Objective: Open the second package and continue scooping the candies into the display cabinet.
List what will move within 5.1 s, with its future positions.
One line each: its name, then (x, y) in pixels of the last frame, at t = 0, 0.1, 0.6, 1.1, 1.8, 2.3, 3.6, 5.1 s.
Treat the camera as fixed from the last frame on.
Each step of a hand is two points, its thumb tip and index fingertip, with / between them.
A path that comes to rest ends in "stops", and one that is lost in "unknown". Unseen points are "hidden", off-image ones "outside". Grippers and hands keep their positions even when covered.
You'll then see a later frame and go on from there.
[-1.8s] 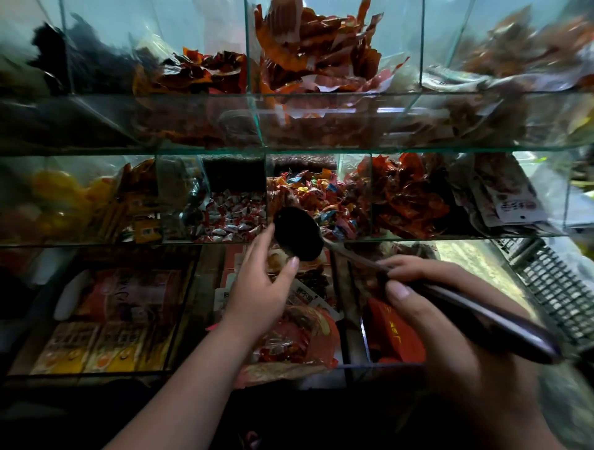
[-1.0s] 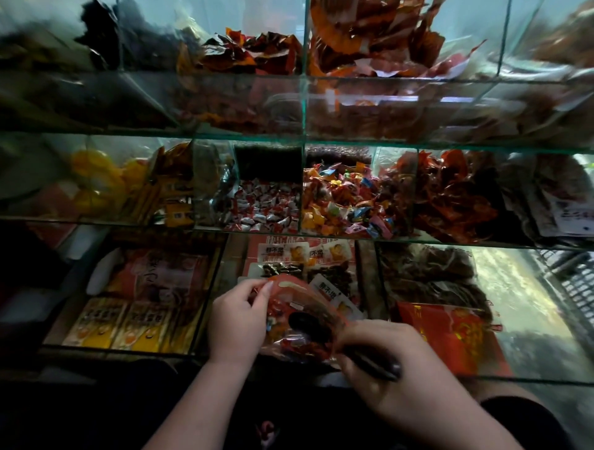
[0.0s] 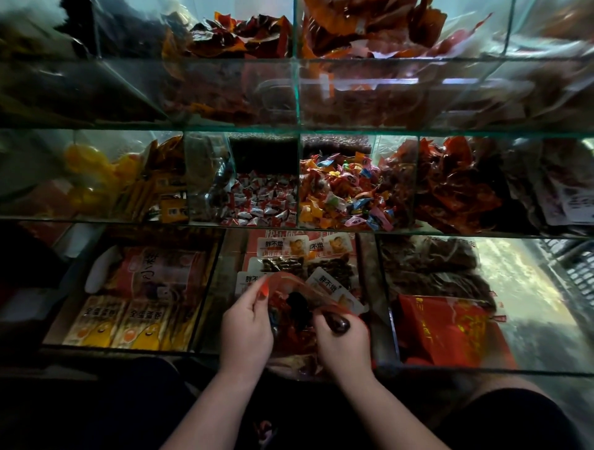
black ladle with metal shaft: (317, 314) (327, 312) (318, 321) (367, 326) (404, 340) (443, 241) (333, 367) (372, 323)
red candy bag with clear window: (295, 320) (297, 320) (299, 315) (324, 327) (324, 327) (324, 327) (296, 325) (314, 322)
left hand: (263, 287)/(266, 272) (263, 288)/(265, 271) (261, 280)/(266, 266) (282, 296)/(268, 260) (308, 306)/(283, 275) (344, 202)/(321, 178) (254, 317)/(243, 278) (298, 317)/(288, 285)
right hand: (316, 313)/(312, 326) (322, 309)/(319, 318) (325, 307)/(320, 316) (396, 317)/(389, 325) (424, 365)/(421, 340) (480, 234)/(480, 239) (333, 386)/(341, 375) (385, 321)/(387, 316)

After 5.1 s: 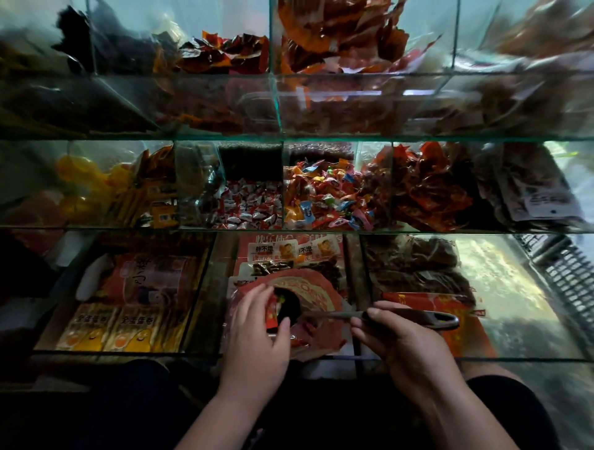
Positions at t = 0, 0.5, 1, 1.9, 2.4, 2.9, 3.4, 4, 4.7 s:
black ladle with metal shaft: (353, 315) (391, 312) (415, 218) (403, 302) (296, 313) (308, 305) (285, 289) (329, 309) (331, 308)
red candy bag with clear window: (297, 315) (297, 315) (297, 315) (297, 315) (283, 308) (288, 297) (281, 282) (312, 290) (301, 279)
left hand: (283, 311)/(274, 282) (299, 291)/(283, 265) (327, 209)/(304, 187) (270, 285)/(266, 262) (240, 280)/(256, 276) (244, 270)/(244, 261) (231, 288)/(236, 270) (282, 239)/(277, 220) (316, 293)/(296, 287)
right hand: (365, 312)/(366, 308) (406, 329)/(403, 306) (437, 221)/(431, 221) (386, 335)/(395, 340) (292, 333)/(284, 322) (306, 329)/(295, 313) (288, 317)/(271, 299) (323, 332)/(318, 311) (314, 303)/(308, 311)

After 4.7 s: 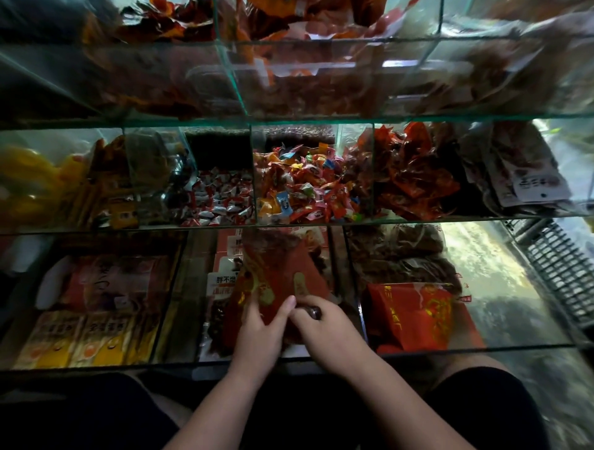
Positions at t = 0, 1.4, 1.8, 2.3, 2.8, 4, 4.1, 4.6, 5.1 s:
black ladle with metal shaft: (311, 311) (358, 306) (369, 274) (392, 208) (362, 227) (302, 307) (308, 304) (289, 308) (311, 308)
red candy bag with clear window: (278, 278) (272, 316) (272, 316) (272, 316) (272, 316) (280, 298) (280, 296) (286, 287) (290, 291)
left hand: (294, 294)/(274, 287) (267, 280)/(246, 252) (275, 237)/(252, 208) (291, 203)/(267, 177) (315, 219)/(293, 181) (225, 306)/(247, 292) (232, 302)/(251, 292) (243, 290)/(258, 312) (250, 286)/(267, 295)
right hand: (292, 307)/(286, 315) (420, 299)/(390, 301) (442, 284)/(407, 277) (442, 222)/(419, 215) (371, 261)/(361, 240) (299, 328)/(290, 318) (298, 317)/(298, 307) (276, 311)/(275, 298) (304, 311)/(301, 292)

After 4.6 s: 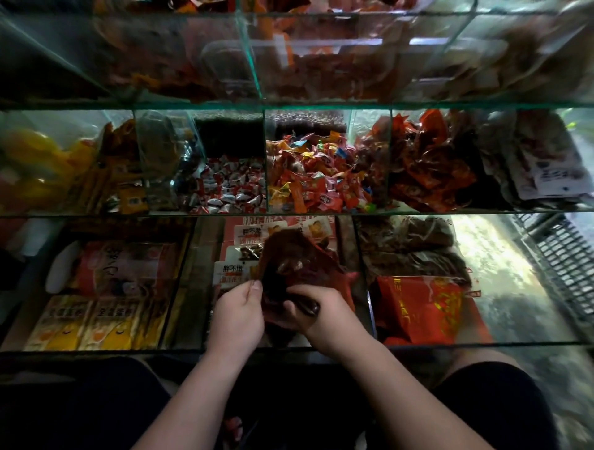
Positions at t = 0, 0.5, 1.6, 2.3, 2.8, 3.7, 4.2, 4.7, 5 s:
black ladle with metal shaft: (299, 297) (321, 298) (339, 302) (383, 309) (421, 315) (452, 213) (383, 193) (424, 300) (337, 311)
red candy bag with clear window: (297, 276) (302, 279) (300, 282) (316, 309) (316, 309) (316, 309) (316, 309) (316, 309) (301, 306)
left hand: (253, 278)/(268, 301) (260, 274)/(277, 284) (241, 281)/(256, 302) (314, 300)/(293, 284) (320, 292)/(314, 268) (345, 178)/(336, 154) (305, 202)/(294, 178) (286, 275)/(267, 252) (262, 307)/(260, 284)
right hand: (286, 300)/(285, 287) (315, 301)/(312, 281) (359, 282)/(356, 290) (406, 293)/(402, 300) (439, 291)/(423, 298) (478, 199)/(470, 205) (382, 229)/(374, 201) (409, 325)/(387, 341) (333, 322)/(330, 313)

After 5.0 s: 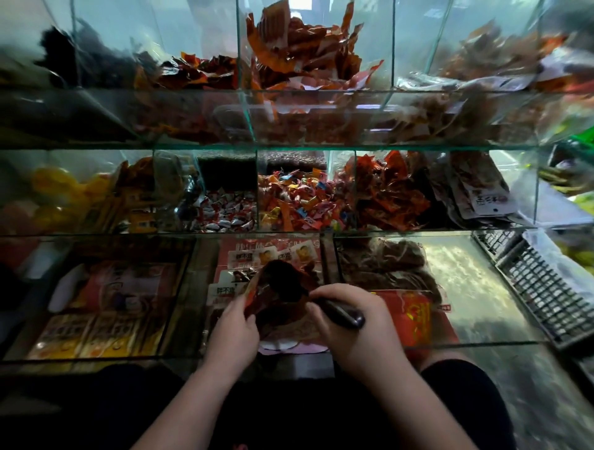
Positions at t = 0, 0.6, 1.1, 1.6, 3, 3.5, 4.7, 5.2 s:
black ladle with metal shaft: (311, 297) (291, 297) (283, 306) (279, 299) (317, 287) (380, 218) (345, 223) (349, 275)
red candy bag with clear window: (286, 311) (281, 295) (273, 288) (271, 288) (274, 307) (274, 307) (267, 310) (278, 292)
left hand: (252, 311)/(251, 293) (243, 299)/(250, 283) (243, 294)/(240, 285) (229, 308)/(244, 295) (252, 291)/(249, 272) (298, 202)/(284, 181) (219, 302)/(225, 309) (230, 267)/(239, 286)
right hand: (308, 306)/(306, 298) (285, 299)/(287, 290) (279, 308)/(281, 300) (275, 299)/(273, 300) (346, 273)/(330, 285) (415, 211)/(400, 215) (366, 239)/(366, 230) (365, 273)/(356, 276)

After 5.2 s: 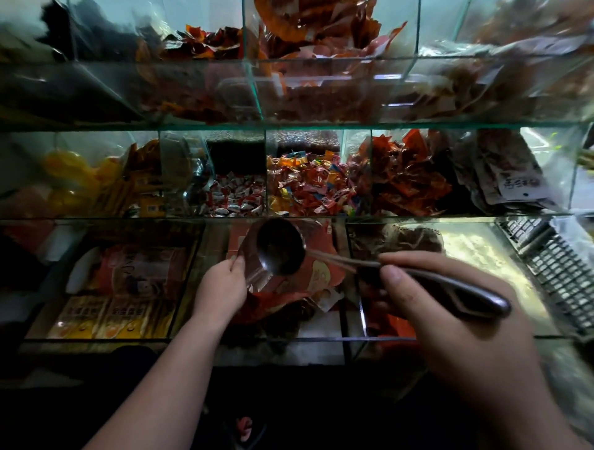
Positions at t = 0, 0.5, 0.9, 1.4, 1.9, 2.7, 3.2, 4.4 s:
black ladle with metal shaft: (362, 264) (284, 282) (275, 285) (313, 286) (302, 286) (333, 271) (348, 268) (328, 207)
red candy bag with clear window: (288, 278) (266, 279) (268, 280) (282, 274) (284, 267) (287, 293) stops
left hand: (238, 252)/(248, 272) (219, 276)/(232, 277) (224, 273)/(238, 282) (266, 262)/(279, 273) (230, 241)/(239, 260) (215, 275)/(205, 269) (268, 252)/(259, 229) (304, 218)/(282, 189)
right hand: (379, 262)/(369, 265) (278, 290)/(280, 279) (268, 289)/(271, 282) (297, 278)/(296, 276) (319, 278)/(316, 282) (368, 258)/(352, 265) (386, 259)/(379, 271) (343, 236)/(332, 213)

